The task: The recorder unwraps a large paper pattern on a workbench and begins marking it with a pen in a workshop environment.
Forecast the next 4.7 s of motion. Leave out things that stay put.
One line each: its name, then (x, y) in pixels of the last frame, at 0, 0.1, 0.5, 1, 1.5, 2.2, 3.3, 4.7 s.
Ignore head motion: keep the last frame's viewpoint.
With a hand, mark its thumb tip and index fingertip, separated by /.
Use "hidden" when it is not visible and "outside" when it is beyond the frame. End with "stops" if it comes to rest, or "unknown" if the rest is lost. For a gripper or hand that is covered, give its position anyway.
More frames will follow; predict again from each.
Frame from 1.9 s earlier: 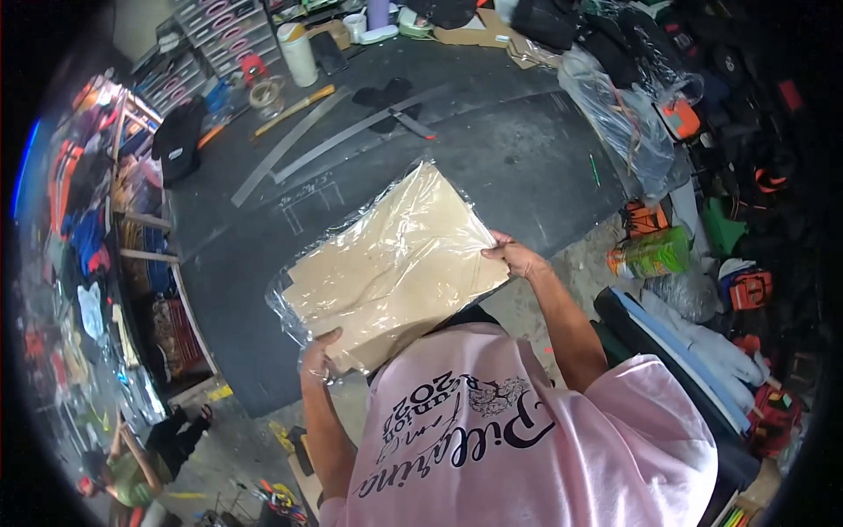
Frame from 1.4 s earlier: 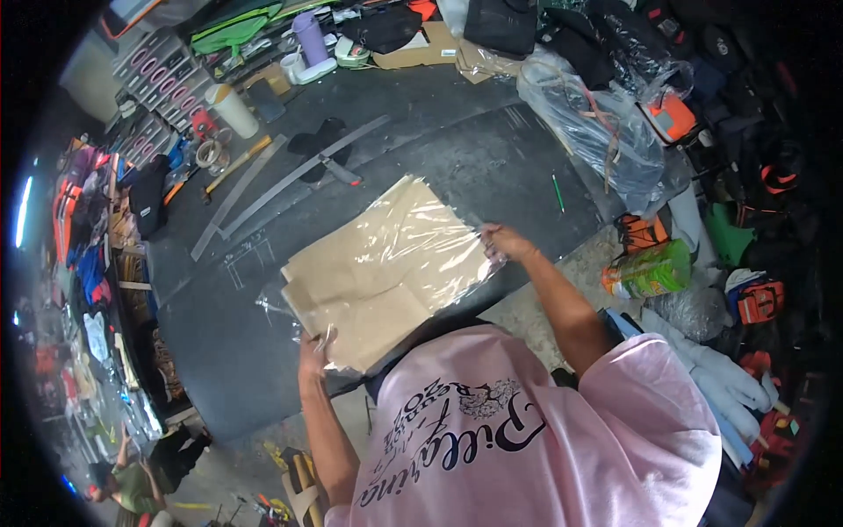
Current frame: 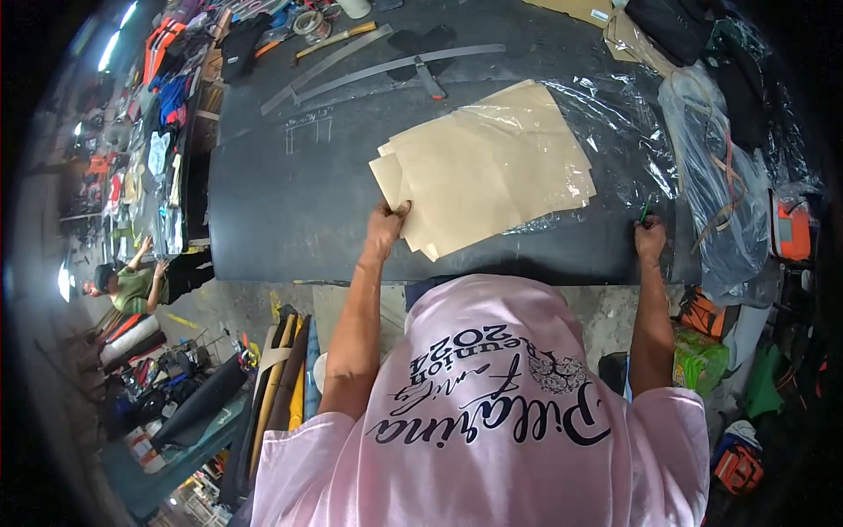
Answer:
green pen: (645, 211) (645, 214) (663, 256) (554, 179) (644, 170) (468, 213) (566, 183) (496, 181)
long rectangular paper pattern: hidden hidden hidden hidden (432, 174) (404, 185) (404, 200) (391, 199)
stack of tan paper patterns: (485, 167) (486, 166) (479, 163) (484, 168) (526, 154) (578, 144) stops
left hand: (413, 201)/(408, 201) (402, 204)/(389, 201) (417, 222)/(403, 215) (432, 223)/(416, 211) (484, 206)/(473, 189) (420, 220)/(419, 212) (354, 245)/(356, 256) (369, 288)/(351, 285)
right hand: (638, 220)/(646, 219) (644, 224)/(650, 220) (651, 262)/(650, 260) (556, 190)/(560, 170) (636, 177)/(639, 182) (452, 236)/(453, 196) (561, 190)/(573, 175) (502, 191)/(507, 182)

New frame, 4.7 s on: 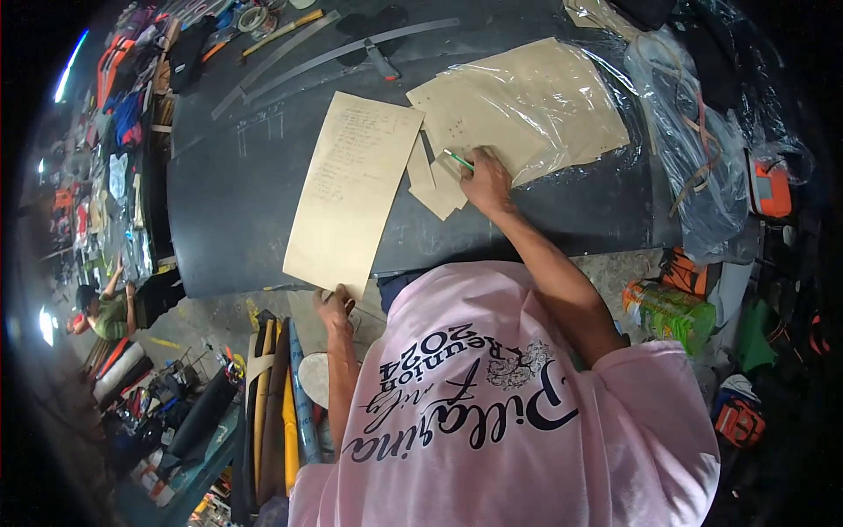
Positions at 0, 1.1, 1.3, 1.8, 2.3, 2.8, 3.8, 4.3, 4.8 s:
clear plastic bag: (569, 105) (594, 91) (610, 91) (612, 95) (600, 99) stops
green pen: (460, 159) (617, 116) (613, 125) (622, 145) (622, 166) (433, 150) (357, 213) (357, 178) (343, 208)
long rectangular paper pattern: (353, 191) (353, 194) (348, 184) (342, 182) (342, 176) (269, 146) (229, 199) (249, 176) (238, 190)
large notched paper pattern: (461, 145) (494, 155) (508, 161) (516, 159) stops
stack of tan paper patterns: (540, 108) (553, 97) (570, 90) (566, 96) stops
left hand: (341, 286)/(323, 285) (357, 253)/(310, 234) (352, 244)/(301, 230) (311, 249)/(281, 243) (309, 245)/(304, 244) (225, 220)/(228, 227) (196, 218)/(196, 221) (216, 177)/(209, 183) (265, 243)/(252, 234)
right hand: (467, 168)/(472, 159) (605, 117)/(600, 119) (604, 129)/(603, 134) (606, 144)/(603, 139) (605, 154)/(622, 156) (411, 167)/(414, 131) (352, 230)/(351, 209) (349, 189)/(364, 196) (333, 217)/(350, 220)

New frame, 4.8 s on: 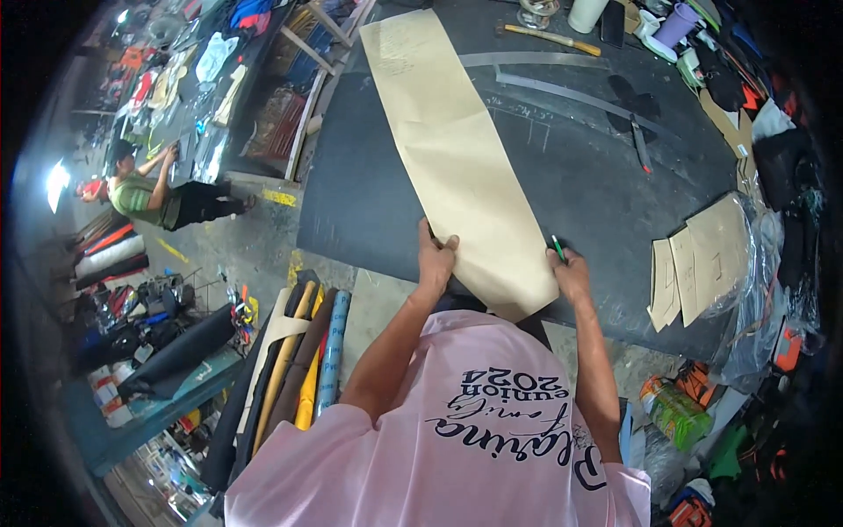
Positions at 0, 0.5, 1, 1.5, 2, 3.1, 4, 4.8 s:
green pen: (558, 249) (597, 313) (600, 348) (598, 315) (603, 293) (600, 309) hidden hidden
long rectangular paper pattern: (454, 165) (425, 173) (409, 146) (357, 167) (359, 158) (362, 145) (368, 138) (425, 212)
left hand: (456, 238)/(435, 217) (388, 254)/(370, 229) (346, 212)/(335, 192) (316, 232)/(297, 217) (406, 217)/(378, 196) (410, 218)/(380, 196) (400, 163)/(374, 148) (414, 257)/(413, 217)
right hand: (548, 253)/(555, 262) (601, 292)/(586, 304) (593, 339)/(584, 343) (594, 304)/(596, 301) (565, 306)/(598, 285) (559, 311)/(607, 302) (552, 318)/(585, 305) (584, 314)/(598, 297)

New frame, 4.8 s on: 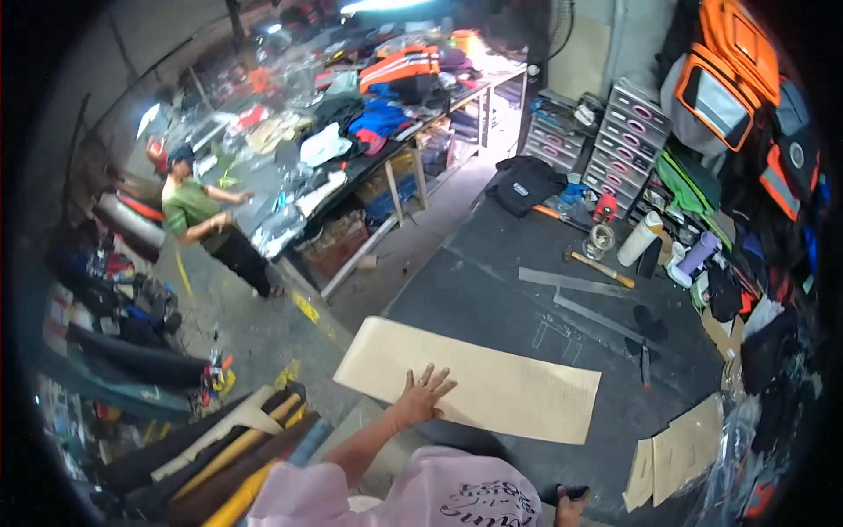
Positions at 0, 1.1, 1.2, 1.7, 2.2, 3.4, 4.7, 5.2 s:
long rectangular paper pattern: (468, 382) (473, 403) (474, 403) (472, 404) (474, 407) (472, 412) (547, 450) (552, 452)
left hand: (440, 414)/(454, 382) (462, 451)/(485, 423) (469, 454)/(490, 426) (477, 460)/(500, 436) (479, 457)/(501, 437) (413, 374)/(386, 342) (388, 359)/(363, 321) (384, 359)/(359, 325)
right hand: (563, 492)/(577, 481) (575, 486)/(596, 478) (579, 489)/(598, 486) (593, 492)/(598, 500) (589, 489)/(599, 497) (603, 495)/(604, 497) (587, 496)/(589, 501) (590, 496)/(588, 502)

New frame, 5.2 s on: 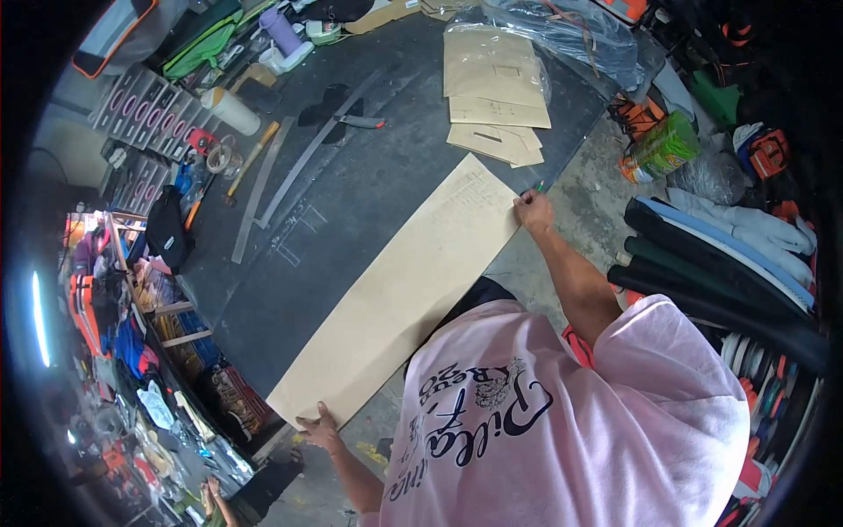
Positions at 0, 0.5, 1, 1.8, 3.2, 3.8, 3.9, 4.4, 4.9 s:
green pen: (533, 190) (553, 145) (533, 112) (506, 146) hidden hidden hidden (419, 106) (383, 96)
long rectangular paper pattern: (402, 290) (409, 286) (425, 257) (384, 291) stops
large notched paper pattern: (497, 128) (501, 127) (493, 131) (490, 131) (438, 189) (445, 207) (443, 208) (438, 216) (437, 222)
thin tan paper strip: hidden hidden hidden hidden hidden (406, 93) (406, 93) (406, 93) (400, 115)
left hand: (323, 402)/(295, 418) (331, 383)/(308, 392) (442, 299)/(414, 300) (487, 173)/(486, 170) (446, 263)/(414, 264) (496, 271)/(464, 292) (502, 266)/(464, 288) (491, 291)/(452, 304) (511, 294)/(466, 310)
right hand: (517, 201)/(525, 203) (535, 168)/(542, 151) (538, 135)/(527, 118) (514, 164)/(505, 152) (501, 129)/(498, 140) (481, 178)/(477, 171) (476, 175)/(474, 168) (425, 109)/(415, 105) (402, 103)/(389, 106)

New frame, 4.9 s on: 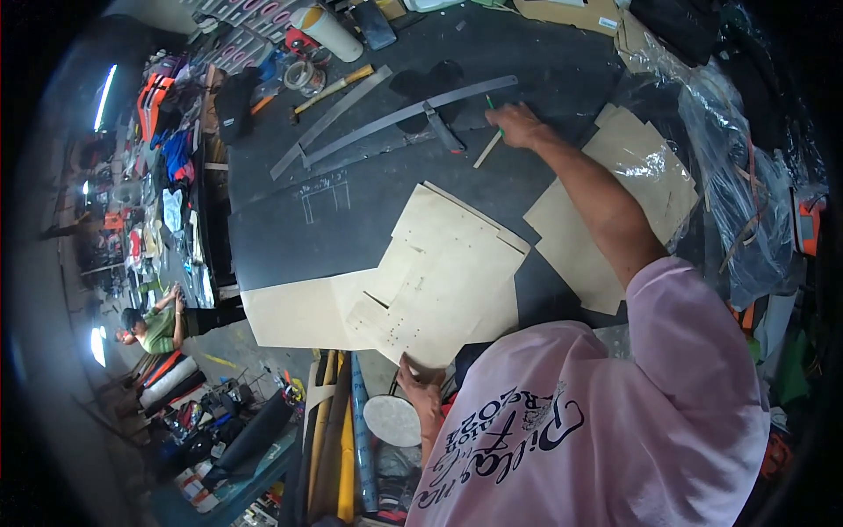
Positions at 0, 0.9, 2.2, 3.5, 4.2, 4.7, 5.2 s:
green pen: (493, 108) (497, 118) (609, 231) (501, 223) (527, 233) (549, 248) (551, 254)
large notched paper pattern: (441, 274) (436, 268) (437, 259) (425, 262) (367, 297) (386, 288) (383, 295)
thin tan paper strip: (489, 148) (479, 127) (595, 223) hidden hidden hidden hidden
left hand: (446, 374)/(405, 355) (435, 367)/(405, 353) (434, 355)/(400, 335) (434, 344)/(409, 334) (357, 358)/(359, 344) (349, 328)/(356, 321) (357, 329)/(363, 326)
right hand: (506, 130)/(492, 123) (501, 121)/(496, 115) (610, 237)/(605, 222) (482, 245)/(480, 238) (514, 249)/(522, 228) (530, 261)/(536, 249) (534, 273)/(537, 255)

